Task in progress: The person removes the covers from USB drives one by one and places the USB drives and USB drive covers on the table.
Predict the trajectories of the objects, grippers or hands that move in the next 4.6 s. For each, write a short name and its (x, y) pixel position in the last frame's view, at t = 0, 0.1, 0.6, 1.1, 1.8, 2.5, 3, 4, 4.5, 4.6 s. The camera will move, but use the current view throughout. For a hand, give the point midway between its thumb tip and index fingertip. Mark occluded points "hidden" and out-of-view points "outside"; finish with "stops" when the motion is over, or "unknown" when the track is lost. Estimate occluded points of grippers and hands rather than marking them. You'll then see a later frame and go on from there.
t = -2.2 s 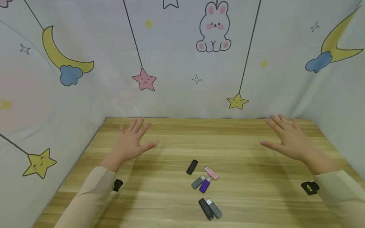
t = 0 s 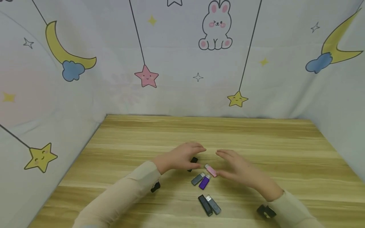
clear USB cap: (206, 166) (206, 166) (206, 166) (206, 166) (206, 166) (207, 166) (206, 164) (201, 163) (199, 171) (199, 171)
left hand: (200, 157) (201, 158) (203, 162) (204, 165) (205, 166) (204, 166) (204, 164) (199, 163) (197, 171) (197, 172)
right hand: (213, 161) (212, 162) (210, 164) (209, 168) (208, 168) (208, 168) (209, 166) (205, 164) (202, 172) (202, 173)

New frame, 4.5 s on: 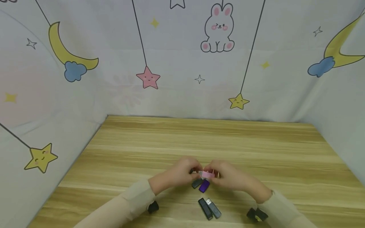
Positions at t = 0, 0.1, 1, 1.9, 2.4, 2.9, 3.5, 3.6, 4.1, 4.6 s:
pink USB drive: (208, 175) (208, 176) (207, 183) (207, 185) (207, 184) (207, 181) (208, 171) (208, 169) (205, 159) (202, 147)
clear USB cap: (200, 174) (200, 174) (199, 181) (200, 183) (199, 183) (197, 180) (192, 170) (191, 168) (188, 159) (186, 148)
left hand: (198, 173) (198, 174) (197, 183) (199, 185) (198, 184) (196, 181) (192, 172) (191, 170) (188, 161) (185, 149)
right hand: (203, 175) (203, 175) (198, 182) (198, 185) (198, 185) (199, 181) (200, 171) (200, 169) (198, 159) (195, 147)

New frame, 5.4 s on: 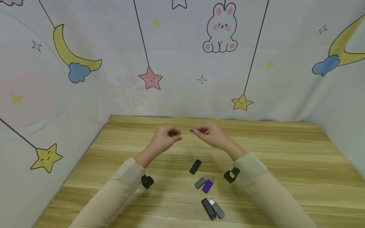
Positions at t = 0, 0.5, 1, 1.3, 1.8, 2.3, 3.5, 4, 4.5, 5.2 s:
pink USB drive: (196, 132) (194, 126) (191, 124) (191, 126) (191, 128) (190, 132) (189, 140) stops
left hand: (179, 135) (178, 131) (176, 128) (175, 128) (175, 130) (178, 133) (179, 138) stops
right hand: (190, 132) (188, 125) (186, 124) (186, 125) (186, 128) (186, 132) (184, 139) stops

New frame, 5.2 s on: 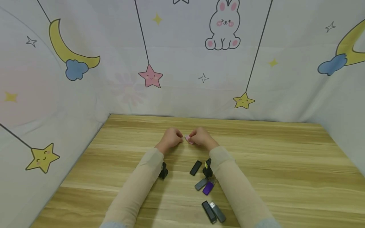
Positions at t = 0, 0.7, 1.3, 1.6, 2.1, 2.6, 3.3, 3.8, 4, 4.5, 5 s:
left hand: (180, 138) (180, 137) (180, 137) (179, 133) (178, 128) (179, 133) (186, 146) (187, 156) (188, 160) (189, 165) (190, 168)
right hand: (185, 138) (186, 138) (187, 136) (188, 132) (192, 127) (194, 132) (194, 142) (193, 149) (193, 152) (192, 157) (191, 162)

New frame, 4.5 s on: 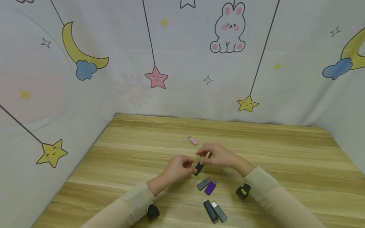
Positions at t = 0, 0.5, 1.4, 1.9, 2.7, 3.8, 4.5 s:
black USB drive: (200, 167) (199, 166) (200, 165) (200, 164) (201, 164) (204, 161) (208, 166)
black USB cap: (196, 173) (196, 171) (196, 169) (196, 169) (197, 169) (198, 163) (200, 166)
left hand: (192, 165) (193, 168) (193, 171) (193, 172) (192, 173) (195, 165) (199, 168)
right hand: (195, 157) (194, 162) (193, 166) (193, 167) (194, 169) (197, 164) (200, 167)

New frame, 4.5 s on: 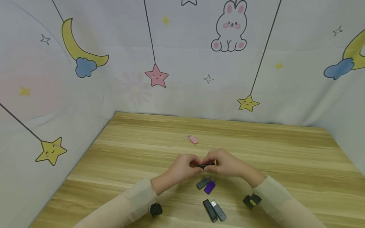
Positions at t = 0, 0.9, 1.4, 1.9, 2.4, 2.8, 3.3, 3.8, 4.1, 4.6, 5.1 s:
black USB drive: (208, 165) (210, 172) (211, 174) (212, 174) (214, 175) (215, 169) (218, 161) (221, 150) (223, 143) (223, 134) (222, 128)
black USB cap: (200, 165) (202, 173) (203, 174) (203, 174) (202, 174) (201, 169) (200, 160) (199, 146) (199, 137) (201, 130) (204, 126)
left hand: (198, 167) (201, 174) (202, 176) (202, 177) (201, 176) (201, 172) (200, 161) (198, 148) (198, 139) (201, 131) (204, 127)
right hand: (199, 166) (201, 175) (202, 177) (202, 177) (203, 176) (204, 171) (209, 161) (214, 150) (217, 144) (217, 134) (217, 128)

